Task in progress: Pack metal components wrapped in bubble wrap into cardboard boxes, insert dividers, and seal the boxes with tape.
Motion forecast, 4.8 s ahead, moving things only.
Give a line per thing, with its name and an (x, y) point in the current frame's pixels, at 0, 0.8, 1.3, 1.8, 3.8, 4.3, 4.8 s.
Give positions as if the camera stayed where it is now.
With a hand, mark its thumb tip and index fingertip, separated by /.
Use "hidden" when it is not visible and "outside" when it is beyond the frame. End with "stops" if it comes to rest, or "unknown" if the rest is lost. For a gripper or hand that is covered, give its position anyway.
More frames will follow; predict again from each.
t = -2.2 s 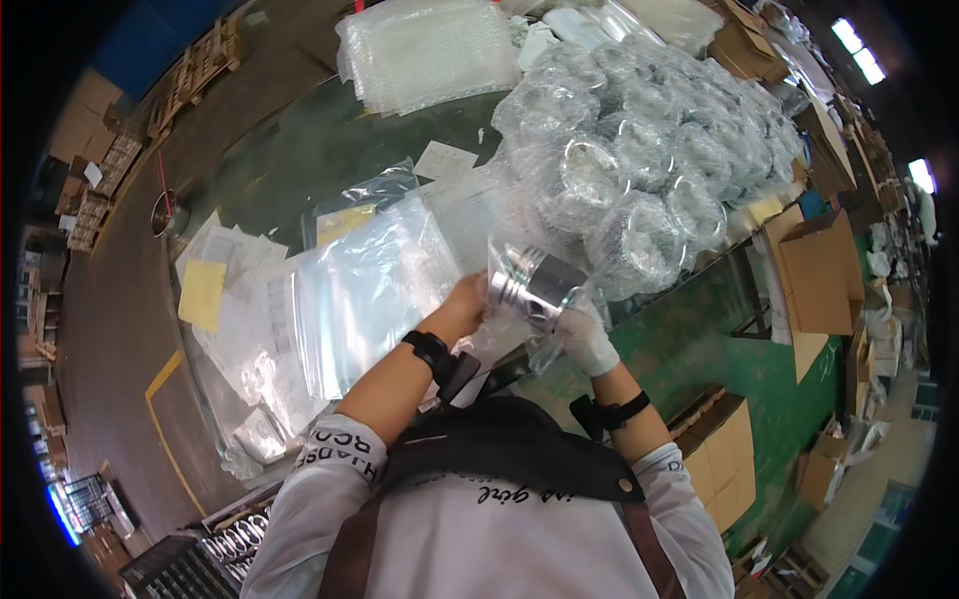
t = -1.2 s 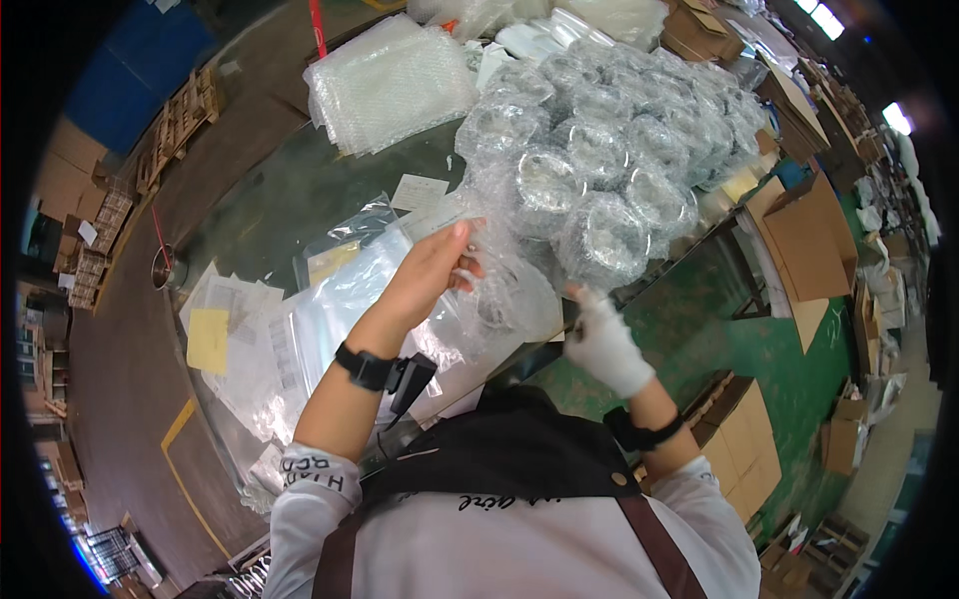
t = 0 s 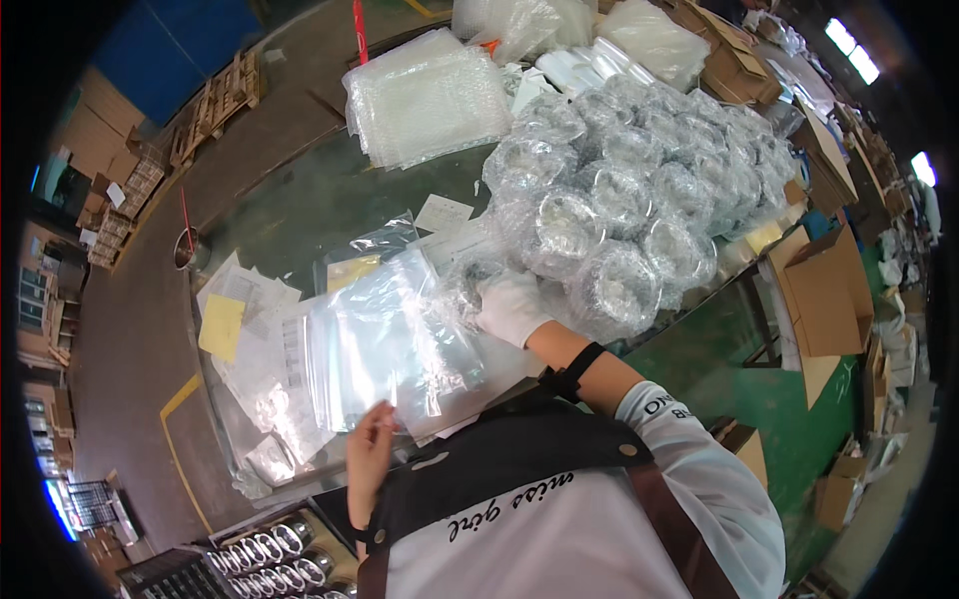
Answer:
bubble-wrapped metal piston: (477, 289) hidden hidden (873, 351) hidden (839, 312) (839, 312)
bubble-wrapped metal piston: hidden hidden hidden hidden (800, 235) (783, 239) (834, 234)
bubble-wrapped metal piston: hidden hidden hidden hidden (737, 125) (822, 169) (835, 323)
bubble wrap pouch: (474, 286) hidden hidden (863, 365) hidden hidden hidden
left hand: (388, 418)/(387, 405) (644, 434)/(649, 417) (635, 338)/(621, 336) (833, 281)/(838, 274) (807, 257)/(795, 242) (787, 257)/(773, 244) (837, 247)/(829, 231)
right hand: (468, 320)/(487, 301) (603, 534)/(605, 533) (699, 488)/(701, 492) (874, 354)/(871, 355) (734, 131)/(728, 126) (827, 177)/(816, 173) (833, 319)/(833, 321)

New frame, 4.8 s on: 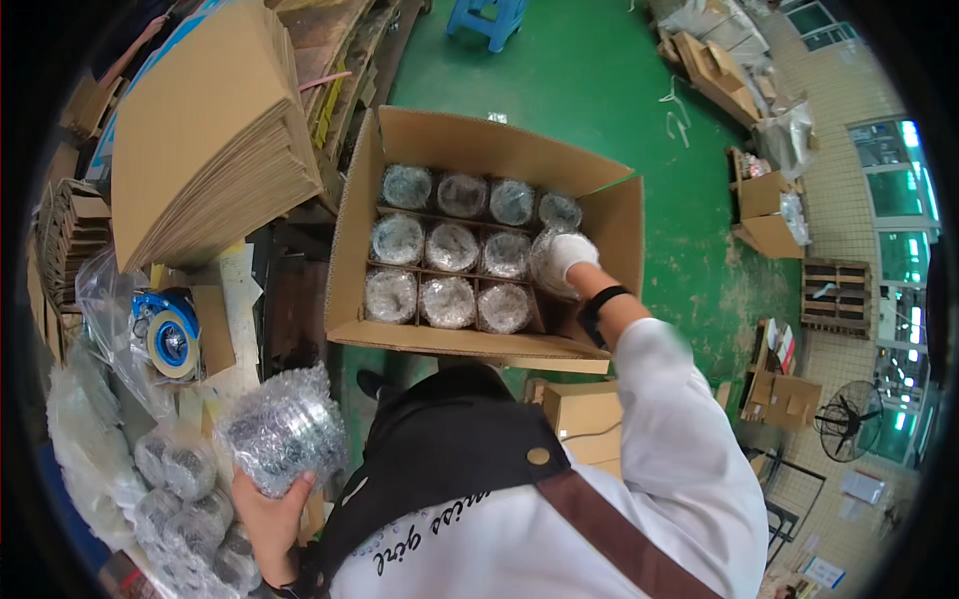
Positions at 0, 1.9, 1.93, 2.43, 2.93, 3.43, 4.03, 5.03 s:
bubble-wrapped metal piston: (282, 431) (534, 313) (533, 314) (548, 308) hidden hidden hidden hidden
blue tape dispenser: (168, 334) (168, 334) (168, 334) (168, 334) (185, 332) (241, 440) (216, 432) (216, 432)
left hand: (305, 478)/(273, 448) (513, 335)/(524, 330) (513, 336)/(521, 330) (355, 248)/(349, 249) (185, 357)/(171, 356) (243, 468)/(236, 462) (193, 434)/(189, 421) (229, 356)/(217, 341)
right hand: (544, 260)/(550, 253) (616, 374)/(619, 358) (614, 381)/(617, 366) (555, 354)/(542, 347) (282, 326)/(273, 315) (165, 338)/(169, 320) (214, 357)/(187, 339) (179, 324)/(174, 316)

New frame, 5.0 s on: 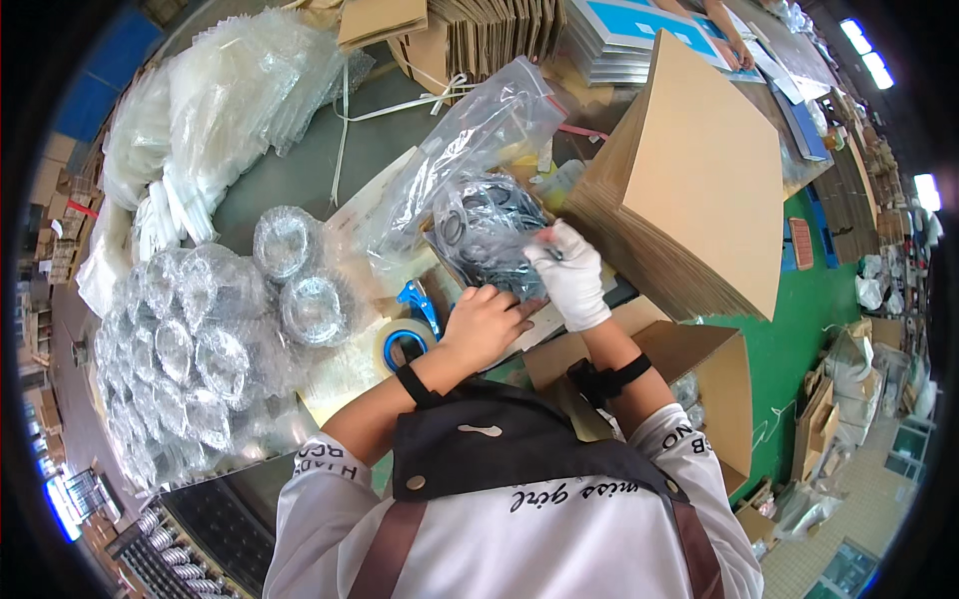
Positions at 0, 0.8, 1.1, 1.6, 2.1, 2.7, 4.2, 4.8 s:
bunch of bagged snap rings: (502, 258) (677, 363) (705, 427) (685, 423) (672, 401) (672, 402) (640, 435) hidden
left hand: (526, 326)/(532, 304) (682, 351)/(695, 357) (704, 436)/(713, 419) (685, 438)/(685, 428) (678, 405)/(673, 400) (676, 410)/(676, 398) (642, 449)/(641, 424) (472, 241)/(502, 226)
right hand: (529, 251)/(536, 242) (708, 401)/(718, 394) (696, 460)/(697, 463) (680, 448)/(673, 446) (674, 424)/(671, 426) (671, 420)/(664, 409) (650, 430)/(648, 426) (699, 450)/(707, 443)

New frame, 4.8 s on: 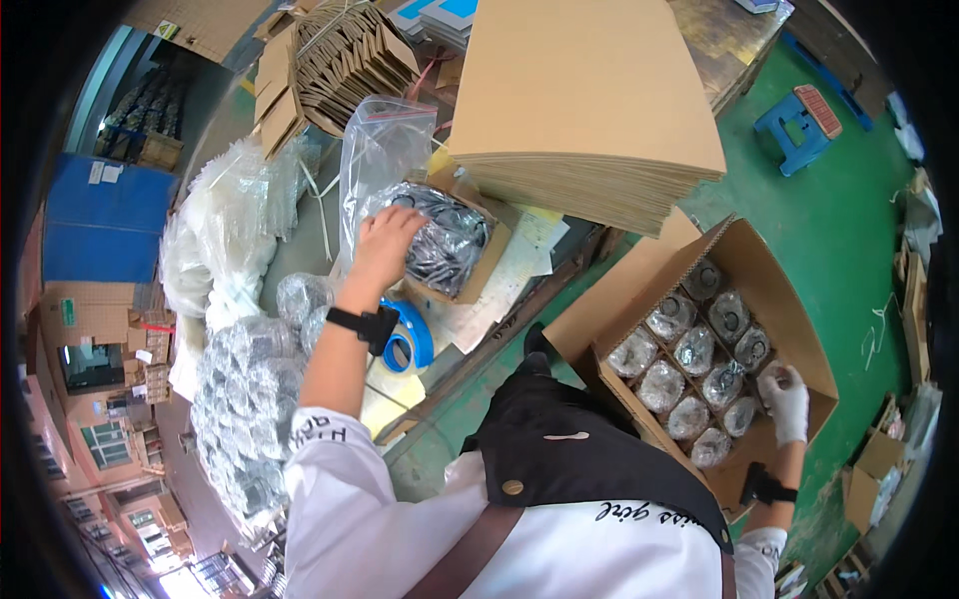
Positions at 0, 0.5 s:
left hand: (405, 240)/(421, 219) (396, 242)/(398, 229)
right hand: (769, 382)/(780, 371) (851, 525)/(856, 519)

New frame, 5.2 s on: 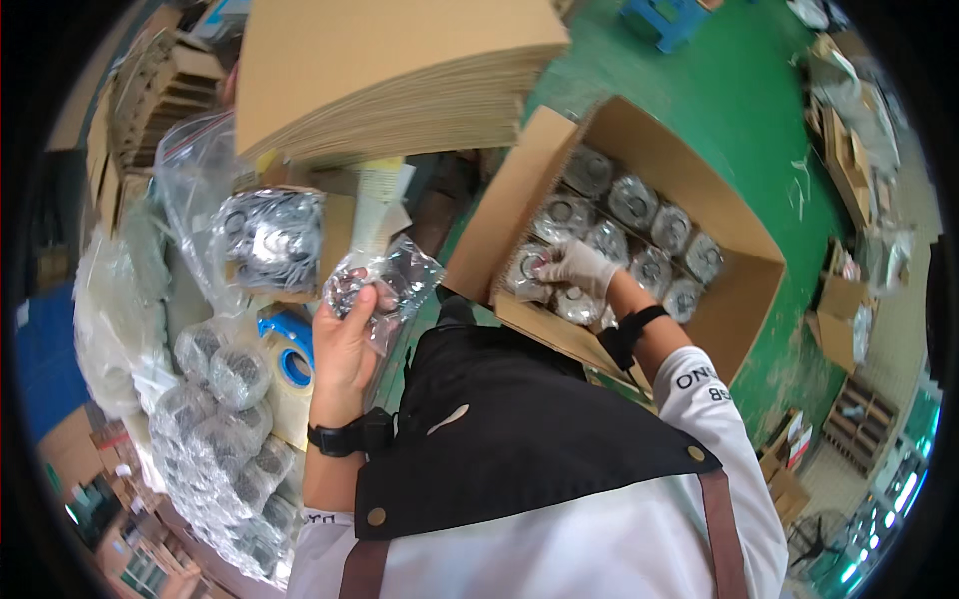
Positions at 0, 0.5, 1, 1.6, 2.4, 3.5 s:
bunch of bagged snap rings: (379, 285) (257, 247) hidden hidden hidden hidden
flat cardboard divider sheet: (390, 45) (390, 45) outside (790, 184) (626, 264) hidden
left hand: (369, 292)/(366, 273) (267, 255)/(244, 232) (280, 111)/(259, 99) (546, 258)/(556, 228) (598, 293)/(596, 272) (597, 361)/(602, 306)
right hand: (539, 276)/(538, 274) (602, 181)/(591, 178) (541, 29)/(596, 47) (828, 417)/(829, 403) (756, 367)/(757, 359) (658, 310)/(675, 267)

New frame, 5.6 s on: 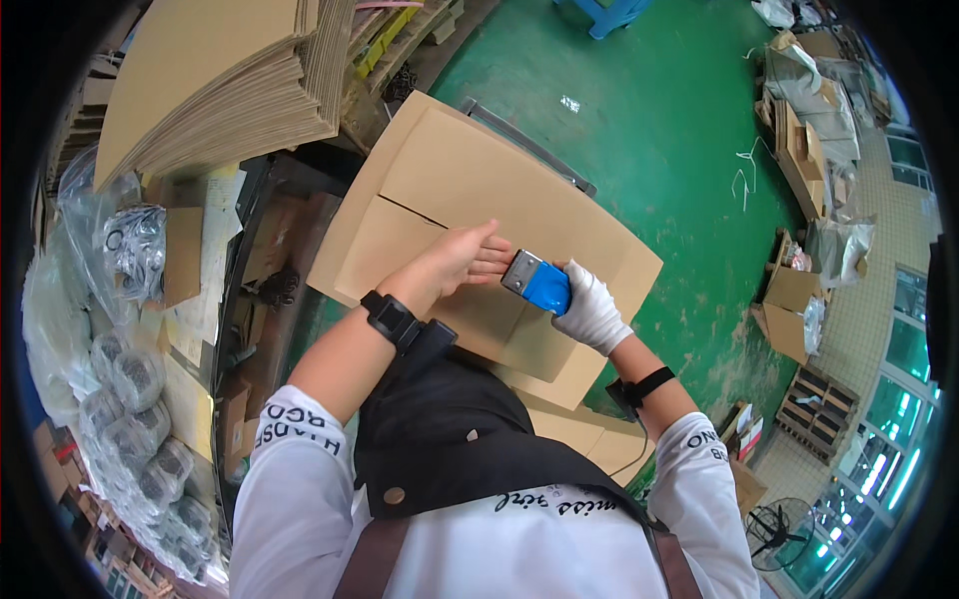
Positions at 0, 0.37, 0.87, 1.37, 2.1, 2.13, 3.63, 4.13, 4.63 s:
blue tape dispenser: (538, 282) (496, 258) (421, 218) (520, 279) (638, 319) (645, 322) hidden hidden hidden
large cardboard box: (487, 252) (470, 238) (473, 241) (501, 247) (525, 285) (525, 285) (447, 243) (434, 266) (432, 294)
left hand: (495, 223)/(509, 246) (459, 226)/(462, 226) (397, 192)/(381, 190) (447, 205)/(412, 180) (607, 332)/(617, 329) (623, 354)/(633, 344) (429, 84)/(407, 99) (439, 99)/(446, 119) (466, 138)/(456, 147)
right hand: (560, 304)/(558, 269) (523, 280)/(524, 250) (435, 248)/(462, 218) (539, 296)/(543, 297) (634, 324)/(630, 323) (649, 325)/(638, 324) (511, 330)/(492, 338) (483, 362)/(466, 357) (474, 381)/(451, 375)

